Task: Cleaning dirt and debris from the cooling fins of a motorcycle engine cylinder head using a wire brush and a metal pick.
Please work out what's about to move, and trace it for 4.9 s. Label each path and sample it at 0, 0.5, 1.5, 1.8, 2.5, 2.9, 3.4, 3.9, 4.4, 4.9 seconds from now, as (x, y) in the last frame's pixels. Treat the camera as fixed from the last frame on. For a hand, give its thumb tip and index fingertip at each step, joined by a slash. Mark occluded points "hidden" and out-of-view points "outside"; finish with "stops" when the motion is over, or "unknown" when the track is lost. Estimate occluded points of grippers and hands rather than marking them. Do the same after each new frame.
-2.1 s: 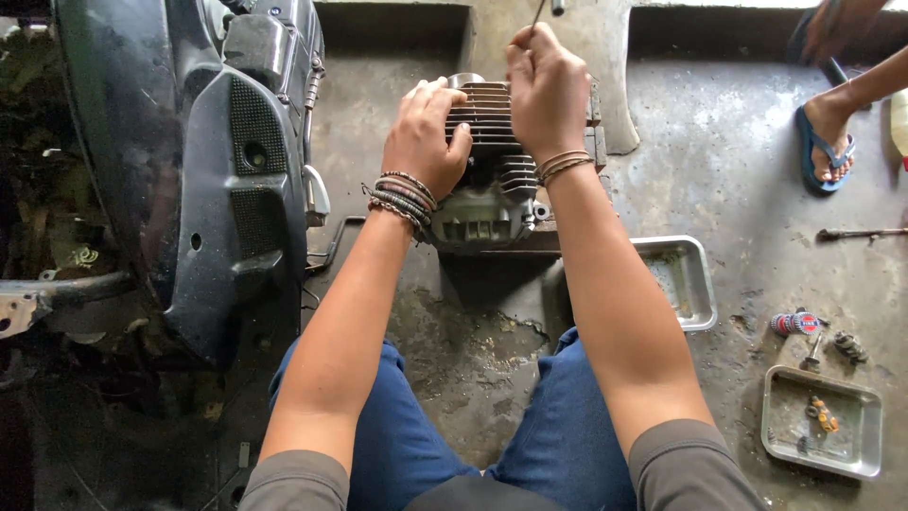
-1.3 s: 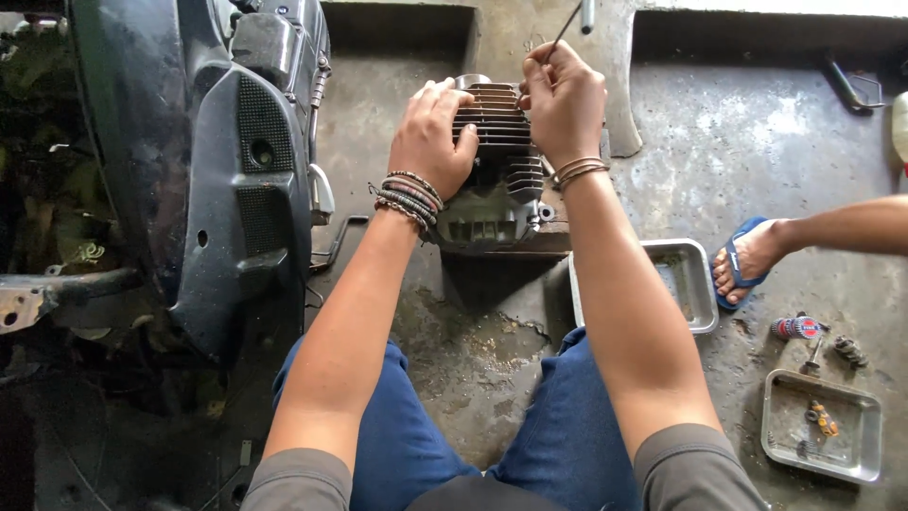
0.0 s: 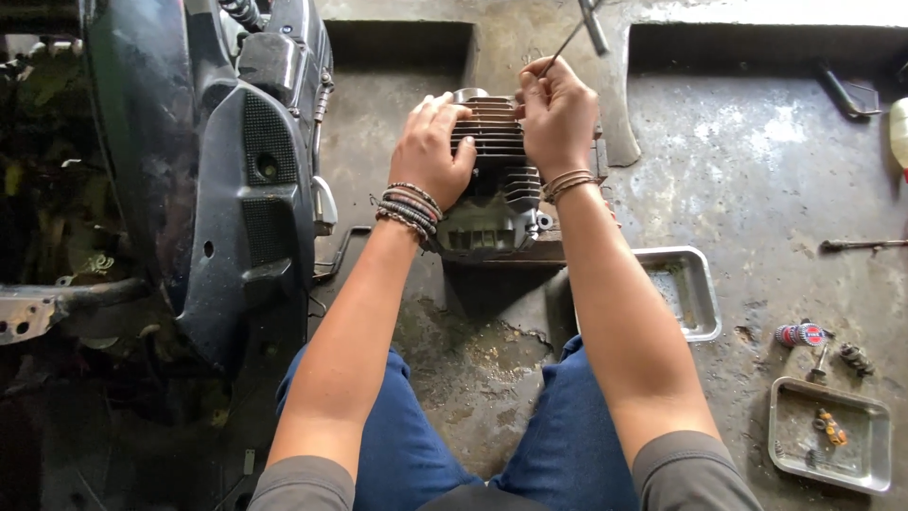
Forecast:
T-handle metal pick: (550, 62) (544, 59) (533, 55) (533, 62) (516, 51) (488, 59) (508, 52) (507, 53) (501, 54) (508, 49)
left hand: (464, 142)/(464, 116) (462, 145)/(464, 110) (440, 141)/(446, 102) (439, 140)/(446, 102) (427, 134)/(432, 103) (431, 137)/(436, 110) (430, 138)/(435, 109) (431, 139)/(441, 107) stops
right hand: (525, 77)/(519, 78) (517, 79)/(511, 79) (518, 77)/(511, 77) (523, 77)/(515, 78) (495, 60)/(489, 60) (466, 75)/(462, 77) (485, 73)/(478, 70) (488, 70)/(481, 69) (479, 72)/(473, 73) (488, 64)/(482, 64)

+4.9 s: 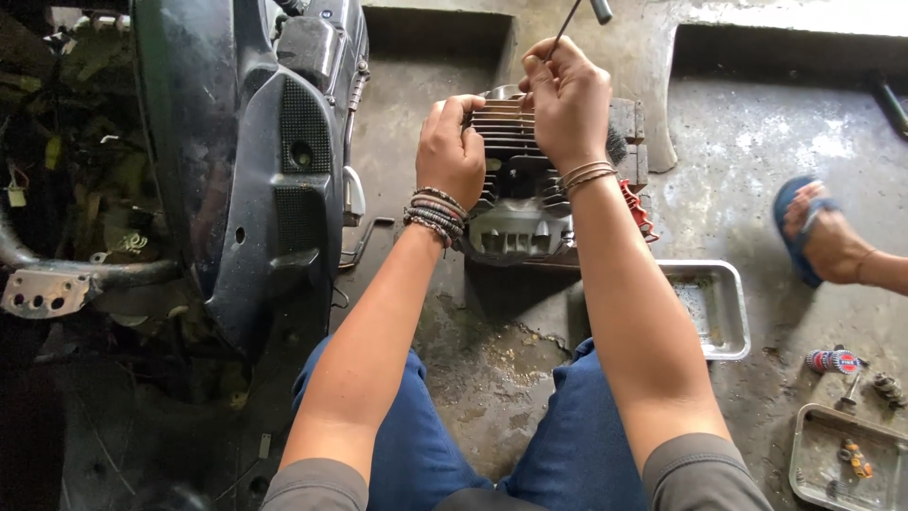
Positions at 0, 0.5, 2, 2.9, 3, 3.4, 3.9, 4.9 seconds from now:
T-handle metal pick: (552, 47) (547, 49) (548, 54) (576, 59) (576, 69) (597, 87) (595, 96) (605, 96)
right hand: (529, 61)/(523, 61) (529, 58)/(523, 58) (524, 66)/(521, 61) (538, 66)/(539, 65) (536, 78)/(535, 78) (544, 107)/(549, 99) (542, 119)/(538, 111) (549, 114)/(547, 105)

